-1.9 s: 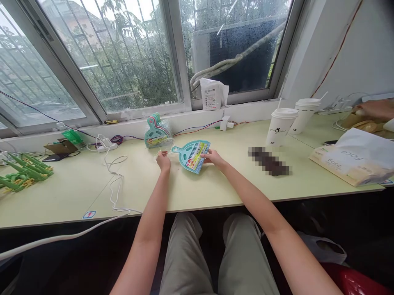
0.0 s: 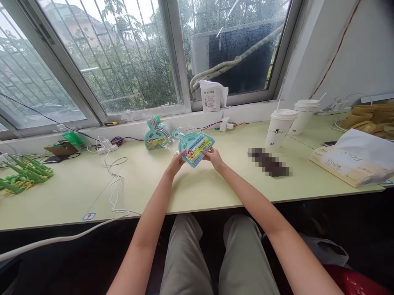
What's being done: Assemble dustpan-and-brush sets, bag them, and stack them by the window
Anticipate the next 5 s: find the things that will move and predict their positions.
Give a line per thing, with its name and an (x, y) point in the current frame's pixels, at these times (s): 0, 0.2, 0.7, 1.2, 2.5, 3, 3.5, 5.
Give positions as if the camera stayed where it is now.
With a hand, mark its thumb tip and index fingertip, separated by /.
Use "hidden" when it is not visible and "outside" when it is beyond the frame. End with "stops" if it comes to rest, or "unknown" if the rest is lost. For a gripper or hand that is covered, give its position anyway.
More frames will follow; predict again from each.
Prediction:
teal dustpan: (195, 147) (196, 147) (197, 145) (198, 142) (196, 141) (197, 141) (196, 141) (187, 143)
teal hand brush with blue bristles: (195, 147) (196, 146) (196, 144) (197, 141) (196, 140) (196, 141) (195, 140) (186, 143)
colorful label card: (199, 150) (201, 150) (201, 148) (201, 147) (199, 151) (198, 149) (198, 148) (189, 147)
clear plastic bag: (179, 140) (182, 141) (192, 141) (194, 140) (195, 140) (196, 141) (195, 140) (184, 142)
left hand: (186, 150)/(190, 149) (192, 154)/(194, 150) (198, 157)/(200, 152) (194, 152)/(196, 148) (193, 154)/(193, 149) (194, 155)/(194, 149) (193, 155)/(193, 149) (181, 152)/(181, 148)
right hand: (201, 150)/(202, 149) (203, 150)/(204, 150) (203, 148)/(206, 146) (202, 147)/(206, 145) (209, 140)/(206, 144) (210, 139)/(205, 144) (202, 147)/(203, 145) (210, 150)/(203, 145)

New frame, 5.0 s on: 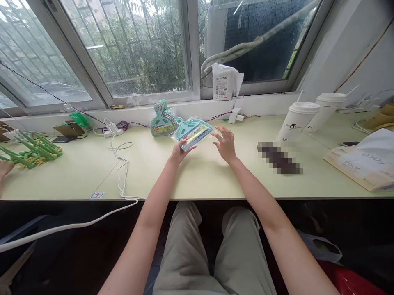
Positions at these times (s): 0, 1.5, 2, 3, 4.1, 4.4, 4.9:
teal dustpan: (193, 133) (208, 138) (200, 135) (158, 129) (160, 126) stops
teal hand brush with blue bristles: (193, 132) (208, 136) (200, 133) (157, 128) (160, 125) stops
colorful label card: (196, 137) (208, 142) (200, 142) (159, 134) stops
clear plastic bag: (191, 131) (208, 135) (200, 133) (158, 128) (160, 125) stops
left hand: (187, 141)/(187, 137) (196, 141)/(200, 141) (188, 142)/(188, 142) (152, 137)/(149, 133) (163, 144)/(160, 139) (184, 149)/(185, 143) (184, 150)/(188, 151)
right hand: (217, 141)/(210, 136) (219, 141)/(222, 139) (210, 142)/(215, 137) (171, 135)/(170, 123) (211, 140)/(208, 138) (218, 145)/(217, 141) (217, 149)/(213, 141)

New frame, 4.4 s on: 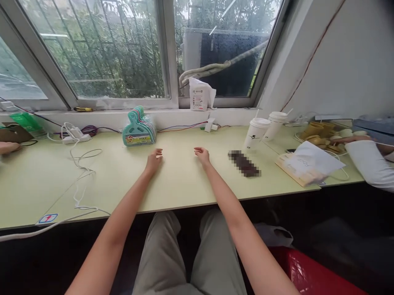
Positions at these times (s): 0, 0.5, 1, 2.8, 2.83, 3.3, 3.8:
left hand: (162, 157)/(164, 151) (162, 158)/(166, 159) (161, 158)/(166, 159) (119, 142)/(111, 139) (122, 141)/(113, 139) (132, 141)/(122, 140) unknown
right hand: (196, 153)/(194, 149) (195, 156)/(191, 149) (194, 156)/(188, 152) (192, 154)/(189, 144) (191, 154)/(188, 144) (188, 154)/(185, 148) (186, 150)/(182, 146)

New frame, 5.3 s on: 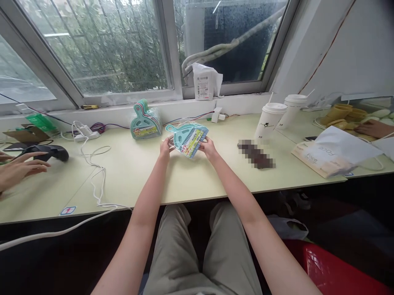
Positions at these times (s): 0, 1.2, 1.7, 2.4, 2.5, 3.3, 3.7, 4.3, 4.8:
teal dustpan: (189, 138) (195, 143) (189, 146) (189, 146) (189, 146) (189, 146) (189, 146) (193, 146) (183, 145)
teal hand brush with blue bristles: (188, 138) (194, 142) (188, 145) (188, 145) (188, 145) (188, 145) (188, 145) (191, 145) (182, 143)
colorful label card: (193, 142) (198, 144) (190, 149) (190, 149) (190, 149) (190, 149) (190, 149) (190, 151) (212, 121)
clear plastic bag: (180, 135) (139, 150) stops
left hand: (169, 137)/(173, 137) (199, 151)/(208, 149) (205, 156)/(216, 154) (200, 157)/(212, 147) (201, 158)/(213, 147) (205, 159)/(214, 151) (208, 158)/(215, 151) (179, 147)/(179, 148) (168, 140)/(171, 143)
right hand: (197, 142)/(199, 137) (201, 144)/(201, 143) (210, 146)/(209, 147) (208, 147)/(207, 147) (208, 147)/(207, 148) (209, 147)/(207, 146) (210, 146)/(207, 146) (191, 152)/(191, 146) (215, 126)/(218, 123)

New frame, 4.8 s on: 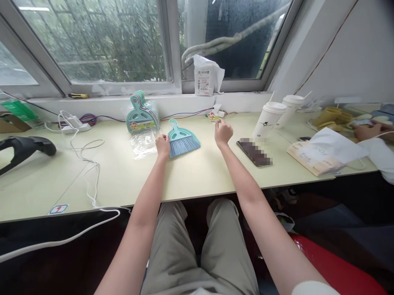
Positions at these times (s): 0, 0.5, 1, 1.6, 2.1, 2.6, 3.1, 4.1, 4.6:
teal dustpan: (183, 141) (187, 139) (190, 128) (187, 127) (191, 130) (191, 148) (183, 149) (204, 147) (205, 146)
teal hand brush with blue bristles: (182, 139) (186, 136) (192, 126) (190, 127) (196, 133) (214, 141) (212, 148) (202, 145) (204, 146)
colorful label card: (215, 118) (229, 129) stops
left hand: (168, 136)/(170, 139) (175, 134)/(177, 132) (190, 137)/(186, 129) (184, 134)/(183, 126) (185, 134)/(186, 126) (176, 145)/(180, 141) (171, 139)/(173, 139) (195, 148)/(193, 151) (187, 150)/(193, 148)
right hand: (216, 123)/(219, 120) (196, 128)/(196, 125) (190, 130)/(190, 128) (188, 132)/(189, 127) (196, 133)/(198, 129) (212, 132)/(215, 132) (207, 139)/(212, 139) (196, 144)/(196, 142) (196, 148)/(196, 146)

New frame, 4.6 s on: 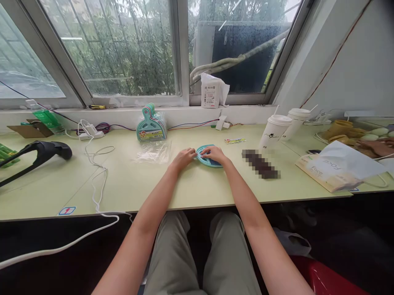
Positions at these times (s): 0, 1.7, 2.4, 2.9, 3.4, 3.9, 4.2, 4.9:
teal dustpan: (210, 156) (181, 147) (183, 141) (193, 143) (195, 144) (189, 150) (192, 146) (198, 140)
teal hand brush with blue bristles: (209, 156) (179, 146) (180, 140) (192, 142) (193, 143) (187, 150) (191, 145) (197, 138)
colorful label card: (235, 140) (201, 151) (188, 144) (198, 145) (199, 145) (195, 150) (195, 146) (200, 143)
clear plastic bag: (153, 152) (153, 152) (153, 152) (153, 152) (151, 153) (162, 146) (175, 135) (191, 131)
left hand: (193, 159)/(198, 158) (178, 146)/(174, 143) (183, 148)/(180, 141) (192, 151)/(189, 143) (173, 145)/(168, 139) (167, 146)/(169, 143) (184, 144)/(184, 139) (188, 140)/(186, 138)
right hand: (201, 157)/(201, 156) (202, 148)/(200, 148) (193, 144)/(197, 139) (199, 145)/(203, 144) (200, 145)/(201, 144) (195, 150)/(196, 148) (196, 147)/(198, 145) (200, 144)/(202, 144)

